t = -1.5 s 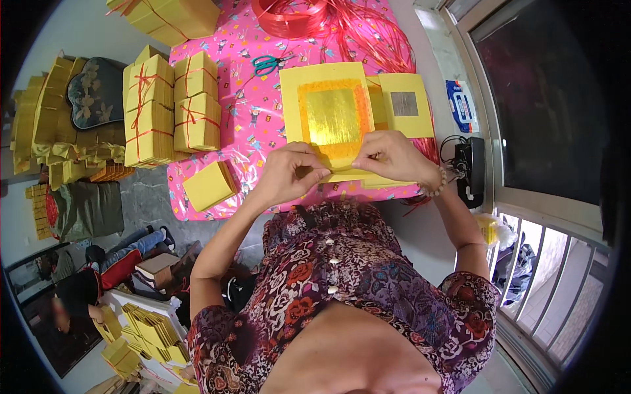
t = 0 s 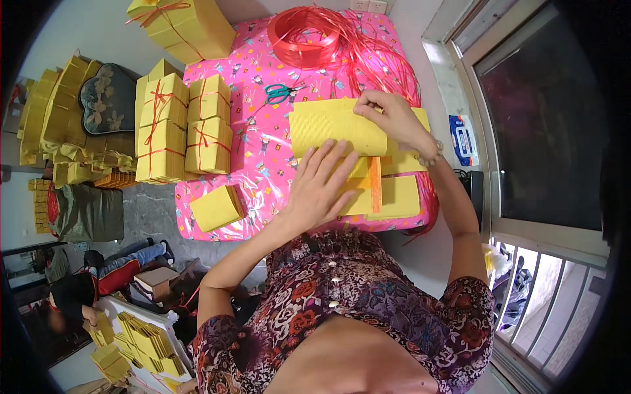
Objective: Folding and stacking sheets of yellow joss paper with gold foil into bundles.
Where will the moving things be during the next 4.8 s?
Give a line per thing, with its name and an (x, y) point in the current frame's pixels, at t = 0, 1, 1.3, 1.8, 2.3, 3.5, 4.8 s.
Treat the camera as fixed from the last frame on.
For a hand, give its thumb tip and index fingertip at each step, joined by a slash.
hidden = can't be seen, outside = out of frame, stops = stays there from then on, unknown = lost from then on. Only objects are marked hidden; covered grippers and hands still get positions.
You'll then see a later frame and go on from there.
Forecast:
yellow joss paper with gold foil: (338, 128) (337, 123) (335, 124) (337, 125) (338, 128) (314, 119) (211, 212)
right hand: (357, 110)/(361, 110) (334, 105)/(334, 105) (333, 108)/(333, 106) (359, 122)/(366, 118) (361, 156)/(369, 154) (358, 139)/(354, 122) (367, 144)/(362, 134)

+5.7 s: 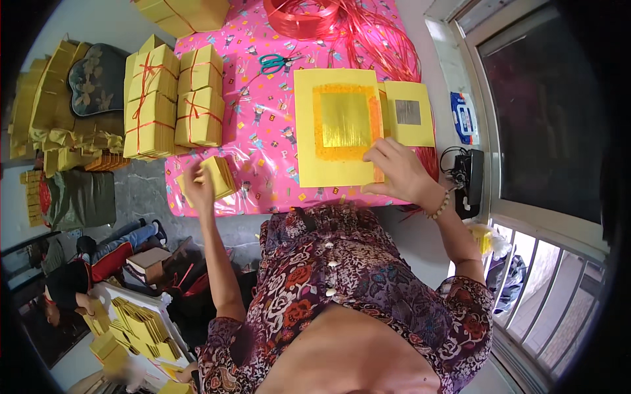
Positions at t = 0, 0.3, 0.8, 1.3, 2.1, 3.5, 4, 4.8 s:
yellow joss paper with gold foil: (339, 126) (339, 124) (341, 119) (340, 117) (339, 116) (339, 95) stops
left hand: (206, 169)/(197, 165) (323, 181)/(319, 161) (325, 168)/(318, 165) (323, 163)/(320, 163) (324, 162)/(319, 164) (360, 151)/(352, 107) (359, 157)/(349, 108) (355, 153)/(343, 103)
right hand: (368, 187)/(371, 163) (371, 184)/(374, 169) (367, 163)/(372, 162) (363, 157)/(383, 159) (364, 163)/(368, 159) (337, 79)/(336, 74) (335, 79)/(335, 73) (354, 118)/(364, 116)

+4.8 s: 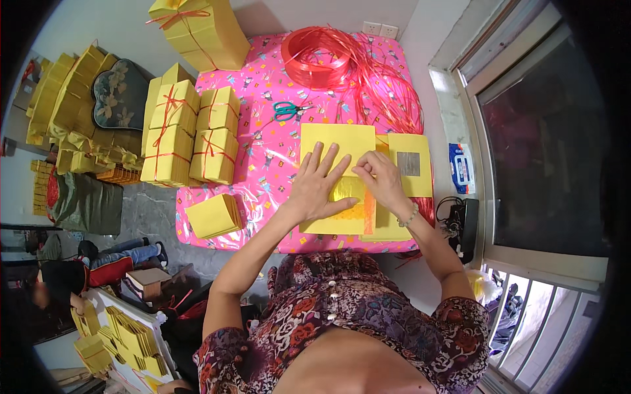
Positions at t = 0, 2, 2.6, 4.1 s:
yellow joss paper with gold foil: (338, 150) (326, 139) (231, 180) (219, 207)
left hand: (354, 202)/(347, 156) (329, 148)/(299, 128) (221, 198)/(214, 192) (209, 212)/(190, 210)
right hand: (355, 170)/(364, 168) (360, 159)/(359, 147) (357, 164)/(352, 153) (387, 209)/(388, 196)

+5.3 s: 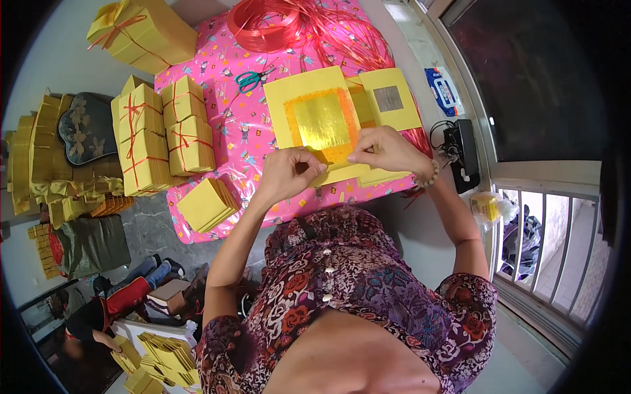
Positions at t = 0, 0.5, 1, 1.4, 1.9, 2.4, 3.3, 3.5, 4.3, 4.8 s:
left hand: (323, 168)/(316, 169) (322, 164)/(314, 169) (321, 165)/(314, 169) (323, 171)/(316, 172) (328, 183)/(319, 171) (329, 187)/(316, 167) (323, 171)/(316, 162) (320, 162)/(322, 133) (334, 174)/(334, 166) (335, 175)/(330, 166)
right hand: (352, 161)/(359, 159) (348, 157)/(357, 157) (355, 170)/(356, 160) (363, 176)/(363, 157) (363, 176)/(361, 155) (362, 173)/(362, 157) (375, 168)/(379, 149) (374, 178)/(376, 158) (366, 159)/(366, 150) (368, 164)/(368, 142)

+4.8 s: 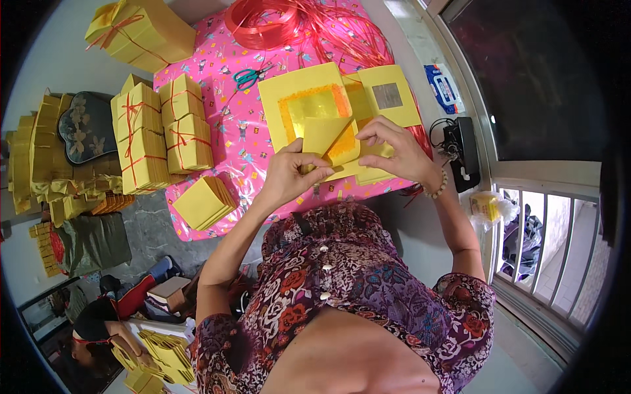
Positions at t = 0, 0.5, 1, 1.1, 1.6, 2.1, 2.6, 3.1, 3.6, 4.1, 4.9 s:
yellow joss paper with gold foil: (311, 114) (307, 112) (303, 112) (305, 112) (292, 111) (283, 102) (298, 98) stops
left hand: (329, 172)/(325, 164) (327, 172)/(325, 162) (315, 170)/(311, 132) (311, 171)/(312, 134) (302, 172)/(308, 145) (314, 162)/(303, 125) unknown
right hand: (362, 162)/(362, 140) (361, 153)/(356, 142) (347, 144)/(345, 138) (347, 143)/(347, 137) (322, 147)/(321, 132) (320, 88)/(321, 84) (320, 73)/(322, 67) (304, 84)/(299, 78) (303, 84)/(297, 76) (317, 82)/(315, 72) (328, 128)/(334, 126)

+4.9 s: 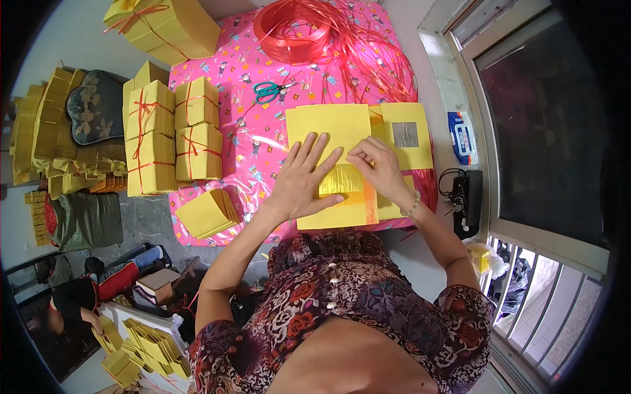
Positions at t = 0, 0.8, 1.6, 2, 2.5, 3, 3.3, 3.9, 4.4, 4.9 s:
yellow joss paper with gold foil: (328, 134) (327, 135) (286, 127) (196, 207) (213, 209) (213, 210) (209, 211) stops
yellow joss paper with gold foil: (341, 195) (341, 195) (341, 195) (341, 195) (341, 195) (341, 195) (341, 195) (331, 174) (339, 167) (335, 160)
left hand: (342, 197)/(340, 148) (322, 176)/(318, 135) (271, 145)/(253, 132) (194, 223)/(190, 220) (204, 222)/(197, 222) (206, 224)/(201, 224) (201, 226)/(197, 224) (237, 195)/(228, 186) (338, 210)/(337, 196) (330, 196)/(328, 191)
right hand: (350, 159)/(355, 158) (347, 164)/(346, 146) (348, 151)/(342, 131) (350, 156)/(344, 144) (353, 157)/(347, 146) (355, 158)/(350, 148) (360, 163)/(356, 154) (368, 213)/(371, 195) (365, 197)/(368, 192) (359, 187)/(366, 186)

